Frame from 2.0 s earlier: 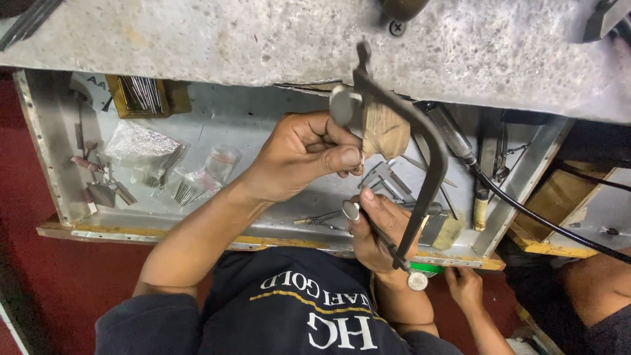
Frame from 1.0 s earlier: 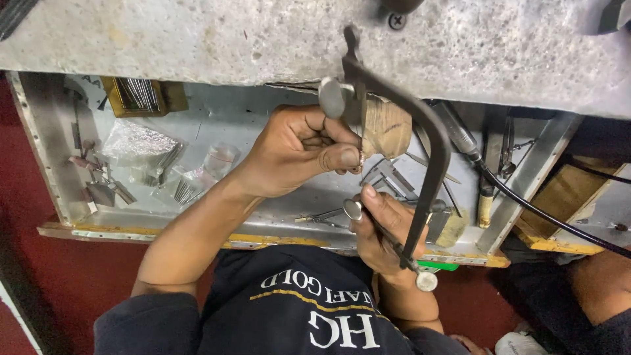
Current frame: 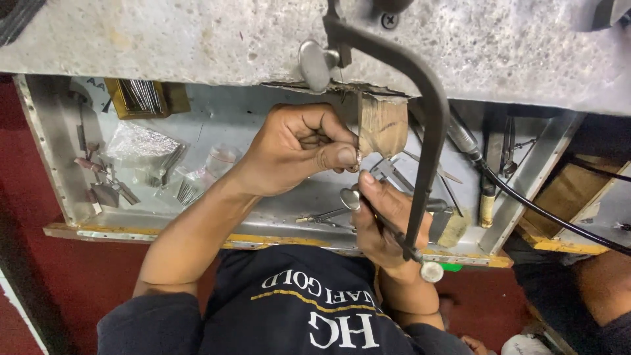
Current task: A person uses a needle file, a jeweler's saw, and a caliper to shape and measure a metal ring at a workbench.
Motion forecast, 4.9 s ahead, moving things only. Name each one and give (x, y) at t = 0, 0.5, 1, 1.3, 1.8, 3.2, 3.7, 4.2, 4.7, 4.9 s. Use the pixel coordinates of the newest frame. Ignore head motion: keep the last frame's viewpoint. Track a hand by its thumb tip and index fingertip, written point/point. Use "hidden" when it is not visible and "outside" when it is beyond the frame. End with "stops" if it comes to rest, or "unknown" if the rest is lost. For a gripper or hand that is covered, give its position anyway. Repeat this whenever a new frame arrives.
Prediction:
jeweler's saw: (435, 123) (435, 122) (489, 165) (461, 105) (446, 107) (436, 184) (438, 101) (422, 185) (418, 111) (422, 155)
right hand: (359, 197)/(355, 173) (362, 195)/(359, 172) (367, 217)/(372, 195) (360, 199)/(364, 171) (352, 192)/(354, 170) (357, 220)/(356, 196) (355, 193)/(354, 169) (354, 215)/(354, 191) (360, 201)/(358, 176) (355, 205)/(357, 181)

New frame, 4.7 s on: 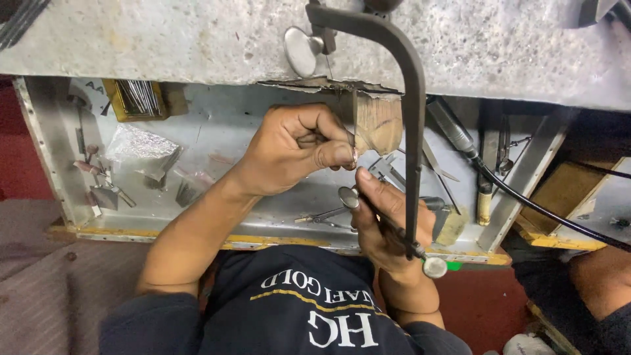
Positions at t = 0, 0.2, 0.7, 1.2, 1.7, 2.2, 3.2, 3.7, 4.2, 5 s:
jeweler's saw: (414, 108) (413, 147) (448, 141) (417, 111) (421, 141) hidden hidden (447, 113) (424, 126) (422, 134)

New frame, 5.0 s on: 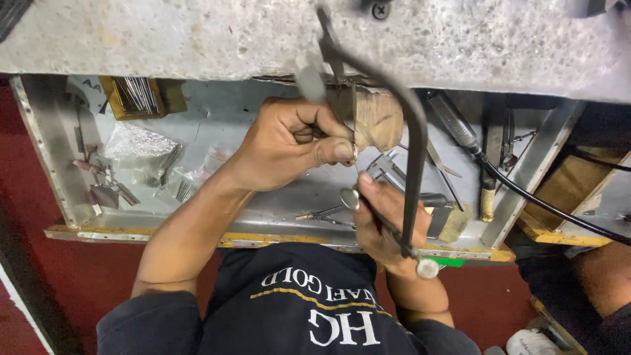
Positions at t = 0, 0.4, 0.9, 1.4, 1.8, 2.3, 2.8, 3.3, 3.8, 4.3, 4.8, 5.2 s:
jeweler's saw: (417, 133) (423, 192) (419, 99) (411, 172) (548, 203) (486, 192) (501, 172) stops
metal ring: (355, 152) (353, 152) (352, 151) (350, 151) (349, 157) (321, 158) (322, 169) (327, 201) (327, 210) (313, 203) (296, 180) (342, 176)
needle file: (432, 163) (432, 163) (432, 163) (432, 163) (432, 163) (432, 163) (406, 156) (383, 151) (381, 155) (409, 187) (457, 243) (396, 162)
left hand: (353, 150)/(352, 146) (353, 151)/(349, 150) (349, 149)/(345, 147) (346, 147)/(349, 152) (348, 157)/(338, 147) (316, 157)/(319, 143) (319, 187)/(322, 145) (328, 218)/(302, 155) (322, 224)/(302, 158) (296, 212)/(296, 148) (276, 180)/(292, 172) (342, 191)/(341, 177)
right hand: (359, 196)/(355, 176) (363, 220)/(362, 200) (357, 189)/(355, 163) (352, 203)/(353, 183) (443, 213)/(468, 203) (478, 186)/(500, 172) (395, 160)/(389, 146) (399, 164)/(394, 147) (375, 158)/(386, 146) (380, 153)/(388, 156) (483, 312)/(513, 310) (419, 201)/(420, 187)

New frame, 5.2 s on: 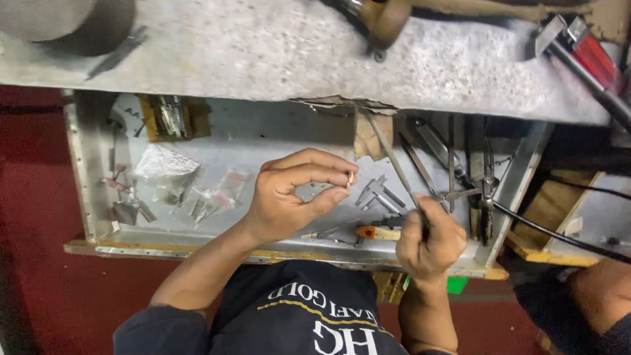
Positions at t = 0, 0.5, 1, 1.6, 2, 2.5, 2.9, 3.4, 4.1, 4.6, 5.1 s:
metal ring: (350, 178) (360, 180) (359, 171) stops
needle file: (393, 163) (388, 184) (396, 210) (379, 178) (371, 152) (373, 155) (375, 152) (386, 164) (380, 155) (390, 163) (375, 155)
left hand: (350, 191)/(349, 180) (355, 189)/(357, 181) (354, 174)/(356, 174) (356, 168)/(357, 172) stops
right hand: (414, 212)/(414, 201) (402, 229)/(401, 217) (391, 242)/(397, 231) (391, 229)/(380, 219) (387, 210)/(368, 199) (389, 216)/(371, 204) (393, 214)/(370, 200) (401, 226)/(381, 211) (390, 213)/(373, 202) (398, 221)/(382, 210) (383, 208)/(369, 199)

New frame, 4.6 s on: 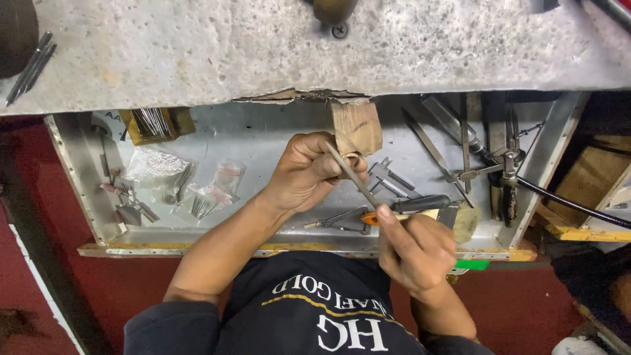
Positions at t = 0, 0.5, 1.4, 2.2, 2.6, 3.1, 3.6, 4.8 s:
needle file: (353, 177) (333, 159) (356, 177) (347, 168) (341, 164) (334, 160) (351, 173) (380, 198)
left hand: (344, 164)/(344, 166) (341, 162)/(344, 165) (345, 161)/(344, 164) (344, 164)/(343, 165) (342, 163)/(346, 163) (341, 163)/(345, 164) (342, 163)/(343, 164) (351, 174)/(344, 164)
right hand: (396, 216)/(375, 207) (378, 204)/(360, 196) (391, 218)/(374, 207) (385, 210)/(370, 202) (382, 206)/(366, 199) (375, 205)/(362, 198) (379, 215)/(369, 208) (389, 229)/(386, 222)

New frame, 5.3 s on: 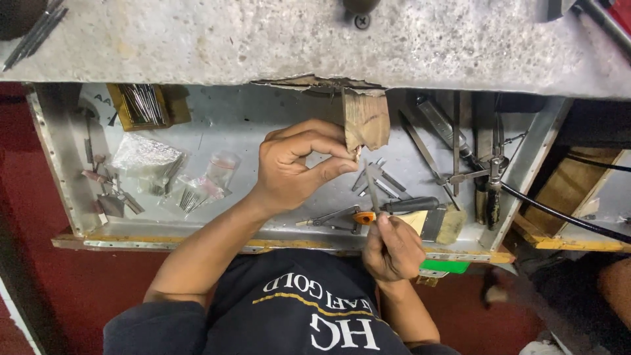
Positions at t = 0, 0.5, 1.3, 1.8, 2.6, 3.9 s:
needle file: (373, 191) (368, 186) (368, 178) (367, 180) (365, 171) (369, 186)
right hand: (380, 224)/(379, 216) (378, 222)/(376, 213) (382, 210)/(374, 204) (385, 212)/(374, 207) (388, 208)/(376, 201) (387, 222)/(379, 217)

